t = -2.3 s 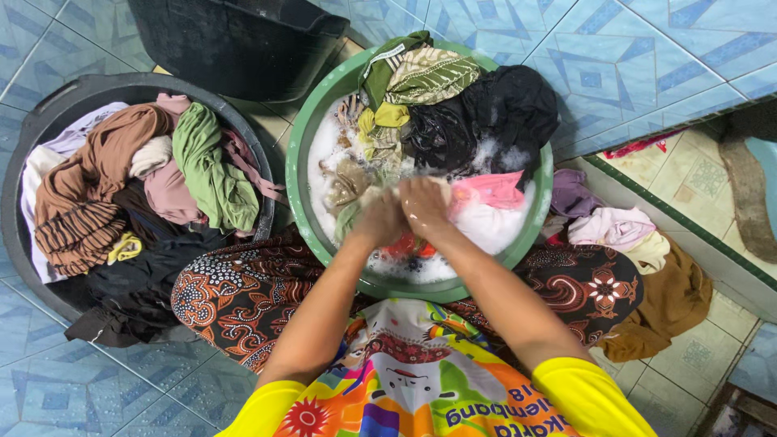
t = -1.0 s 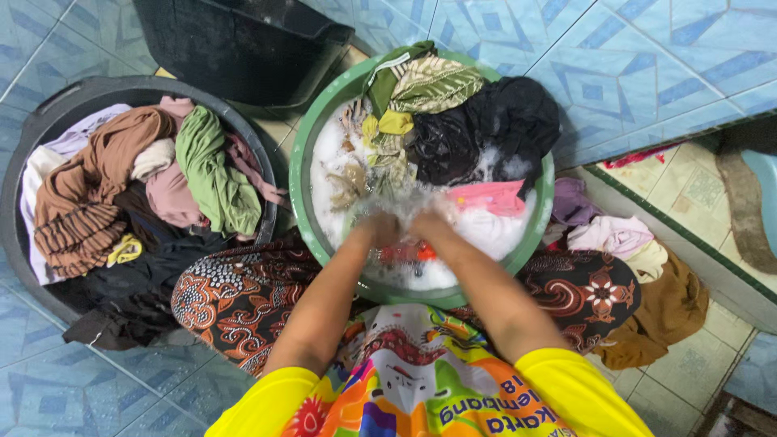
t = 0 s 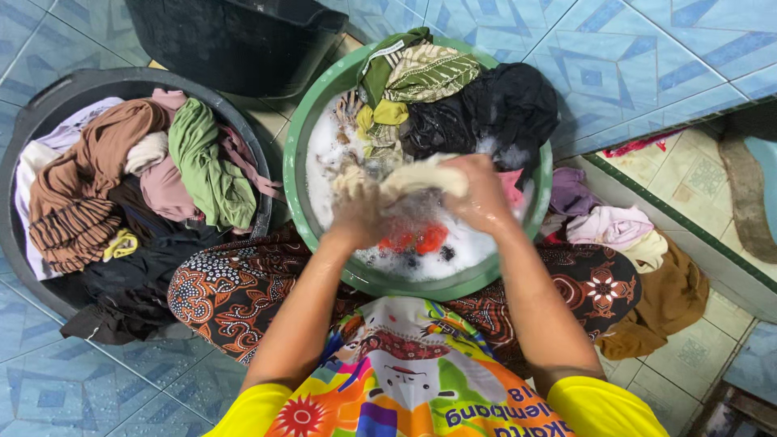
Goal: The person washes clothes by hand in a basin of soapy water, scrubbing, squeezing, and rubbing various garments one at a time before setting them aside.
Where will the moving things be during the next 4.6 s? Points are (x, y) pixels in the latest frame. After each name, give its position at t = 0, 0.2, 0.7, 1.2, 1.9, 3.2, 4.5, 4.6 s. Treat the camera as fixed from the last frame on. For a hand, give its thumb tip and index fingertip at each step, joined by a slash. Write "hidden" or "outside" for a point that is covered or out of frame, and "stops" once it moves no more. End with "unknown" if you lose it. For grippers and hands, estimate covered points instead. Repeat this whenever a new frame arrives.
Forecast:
cream cloth: (407, 180) (411, 191) (415, 183) (400, 177) (415, 216) (398, 249) (443, 197) (447, 190)
left hand: (393, 225)/(384, 183) (407, 240)/(399, 220) (394, 175)/(414, 205) (418, 180)/(427, 173) (409, 181)/(432, 178) (400, 185)/(414, 197) (398, 228)/(383, 215) (398, 230)/(387, 213)
right hand: (443, 198)/(440, 167) (415, 208)/(401, 200) (438, 192)/(432, 180) (420, 191)/(424, 199) (409, 143)/(411, 143) (398, 152)/(395, 164) (398, 206)/(397, 199) (398, 209)/(392, 201)

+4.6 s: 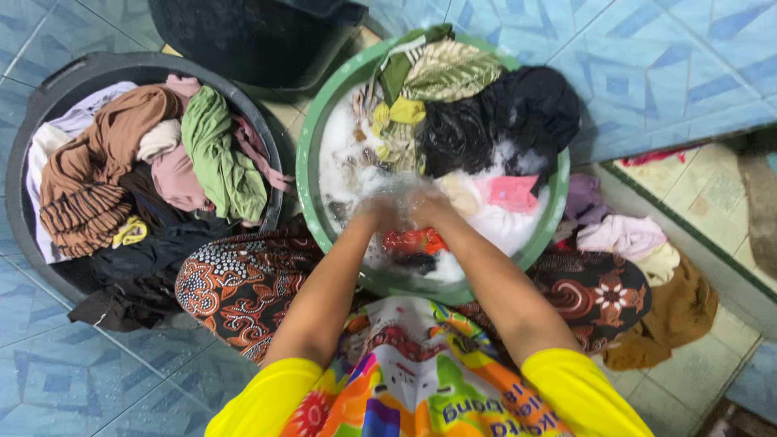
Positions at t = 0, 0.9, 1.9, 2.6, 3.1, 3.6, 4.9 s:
cream cloth: (455, 193) hidden hidden (424, 180) (431, 200) (422, 217) (275, 199)
left hand: (404, 231)/(393, 214) (399, 242)/(392, 235) (403, 248)/(398, 233) (402, 156)/(411, 139) (416, 192)/(422, 152) (434, 186)/(421, 190) (249, 212)/(216, 183)
right hand: (405, 210)/(399, 202) (405, 208)/(406, 197) (406, 217)/(404, 207) (485, 215)/(449, 194) (472, 212)/(415, 195) (409, 246)/(395, 220) (296, 224)/(297, 196)

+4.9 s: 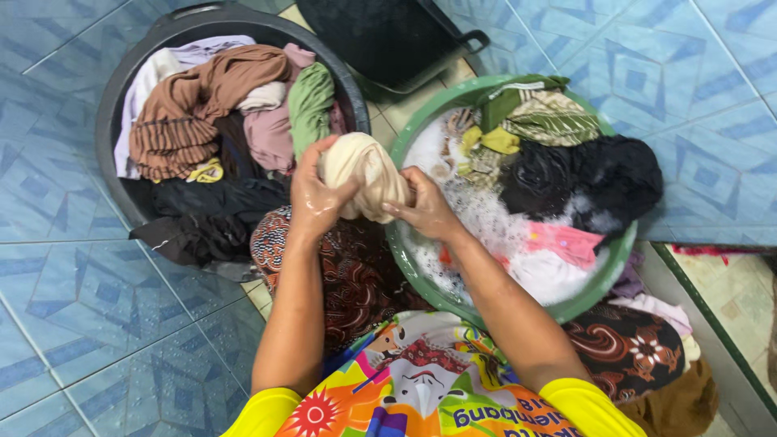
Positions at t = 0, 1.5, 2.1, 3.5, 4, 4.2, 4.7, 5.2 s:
cream cloth: (363, 176) (248, 158) stops
orange garment with green stripes: (447, 256) (457, 256) (500, 201) (476, 231) (488, 246) (536, 255) (486, 234) (487, 241)
left hand: (358, 178)/(336, 143) (438, 231)/(432, 230) (450, 203)/(463, 180) (455, 248)/(440, 223) (454, 249)/(460, 226) (495, 266)/(514, 225) (469, 249)/(458, 218) (458, 220)/(458, 221)
right hand: (384, 204)/(390, 179) (444, 258)/(444, 232) (534, 228)/(531, 206) (468, 256)/(476, 217) (498, 258)/(517, 248) (566, 275)/(585, 263) (473, 261)/(481, 216) (503, 231)/(500, 228)

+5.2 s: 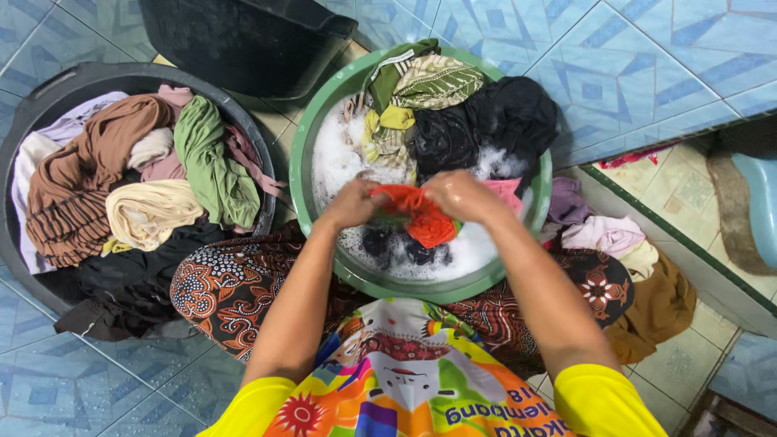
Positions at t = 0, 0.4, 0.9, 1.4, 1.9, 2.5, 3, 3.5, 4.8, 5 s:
orange garment with green stripes: (416, 211) (425, 198) (437, 168) (451, 129) (393, 154) (383, 175) (435, 217) (418, 175) (418, 176) (428, 170)
left hand: (383, 201)/(385, 201) (419, 185)/(427, 190) (405, 238)/(399, 226) (448, 211)/(445, 197) (388, 170)/(417, 115) (393, 217)/(370, 175) (385, 224)/(377, 220) (411, 177)/(406, 157) (409, 188)/(408, 159) (407, 188)/(394, 146)
right hand: (427, 197)/(425, 195) (407, 196)/(418, 165) (397, 228)/(395, 203) (483, 103)/(476, 76) (403, 217)/(413, 167) (419, 206)/(424, 184) (388, 216)/(390, 203) (438, 196)/(438, 163) (444, 202)/(418, 164) (445, 182)/(473, 123)

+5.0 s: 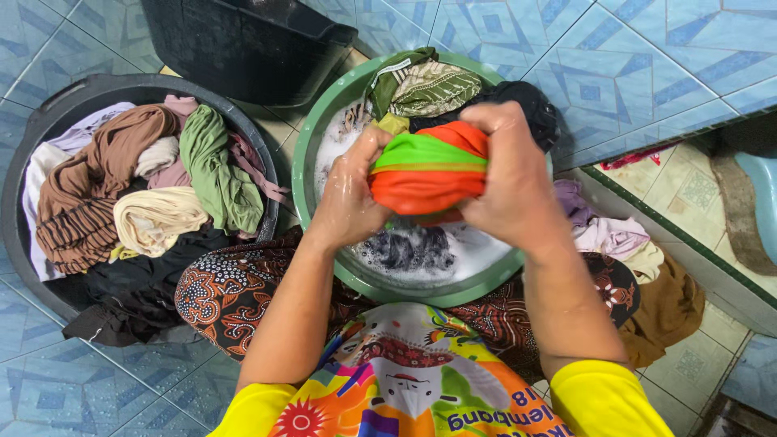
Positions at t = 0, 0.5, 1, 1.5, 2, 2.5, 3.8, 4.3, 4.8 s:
orange garment with green stripes: (429, 170) (438, 199) (406, 177) (404, 189) (416, 185) (433, 180) hidden (406, 175) (421, 202)
left hand: (409, 189)/(395, 148) (398, 241)/(384, 229) (402, 198)/(400, 183) (394, 203)/(378, 170) (395, 244)/(384, 214) (441, 182)/(428, 152) (394, 219)/(388, 215) (426, 171)/(433, 175) (418, 180)/(432, 178)
right hand: (445, 181)/(470, 123) (405, 209)/(403, 200) (415, 181)/(400, 171) (421, 201)/(421, 170) (406, 221)/(405, 214) (435, 221)/(416, 177) (410, 201)/(399, 192) (406, 198)/(413, 185) (479, 148)/(440, 152)

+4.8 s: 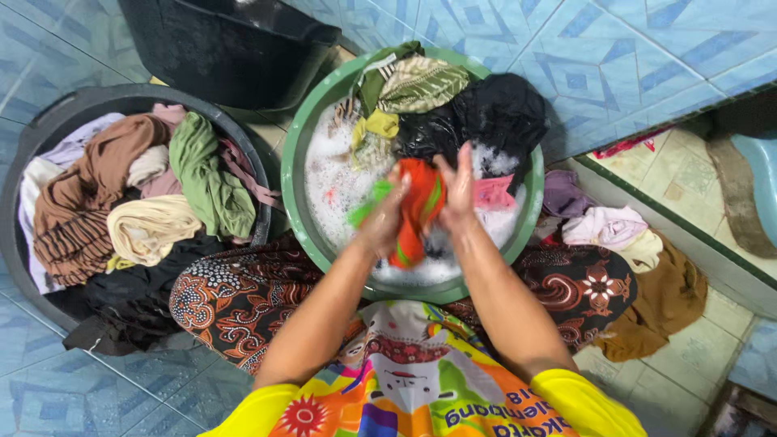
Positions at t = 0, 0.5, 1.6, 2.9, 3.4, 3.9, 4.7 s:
orange garment with green stripes: (412, 205) (398, 198) (409, 203) (403, 206) (383, 176) (423, 207) (397, 177)
left hand: (408, 184)/(421, 180) (363, 153)/(406, 156) (394, 174)/(432, 197) (383, 157)/(408, 157) (326, 121)/(305, 109) (380, 238)/(372, 212) (404, 200)/(385, 152)
right hand: (467, 150)/(430, 154) (413, 172)/(404, 150) (445, 135)/(404, 146) (427, 138)/(399, 149) (459, 180)/(458, 159) (387, 218)/(382, 202) (406, 201)/(410, 153)

